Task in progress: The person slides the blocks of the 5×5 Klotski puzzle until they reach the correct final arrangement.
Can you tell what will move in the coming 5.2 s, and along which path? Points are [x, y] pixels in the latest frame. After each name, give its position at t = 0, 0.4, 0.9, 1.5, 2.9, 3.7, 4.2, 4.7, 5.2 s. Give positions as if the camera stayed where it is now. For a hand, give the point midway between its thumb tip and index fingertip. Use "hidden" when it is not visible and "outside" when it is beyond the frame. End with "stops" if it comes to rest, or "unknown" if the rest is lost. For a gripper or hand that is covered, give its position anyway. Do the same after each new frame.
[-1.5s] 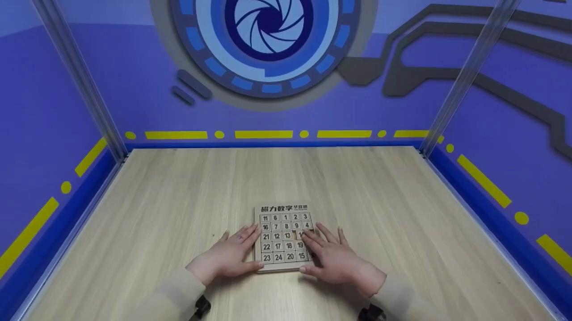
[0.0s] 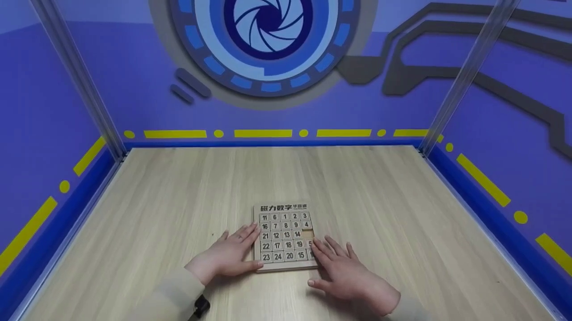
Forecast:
right hand: [312, 265] [311, 262] [309, 255] [312, 258] [310, 266] [305, 274] [306, 275] [315, 271] [309, 269]

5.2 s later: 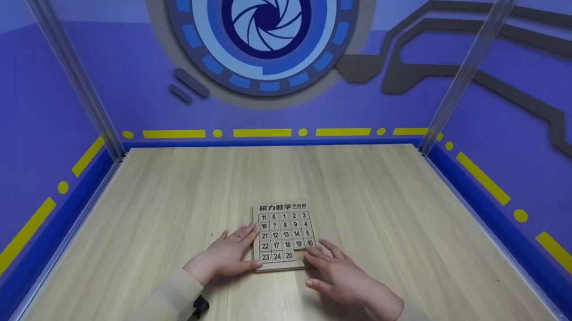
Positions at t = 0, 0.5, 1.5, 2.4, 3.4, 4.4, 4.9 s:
wooden tile number 20: [289, 255] [290, 256] [299, 255] hidden hidden [301, 255] [301, 255]
right hand: [308, 269] [294, 275] [305, 275] [289, 279] [285, 280] [274, 280] unknown

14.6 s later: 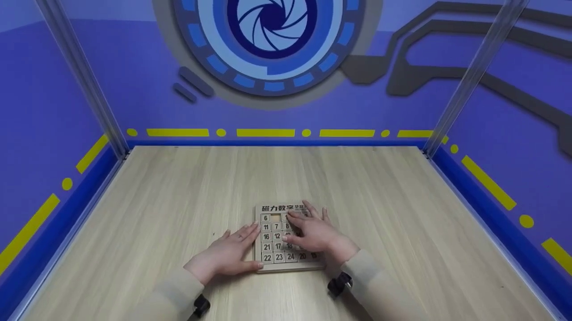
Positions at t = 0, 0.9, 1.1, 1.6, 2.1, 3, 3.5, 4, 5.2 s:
right hand: [289, 229] [284, 225] [296, 224] [298, 230] [287, 230] [308, 228] [300, 229] [303, 230] [307, 233]

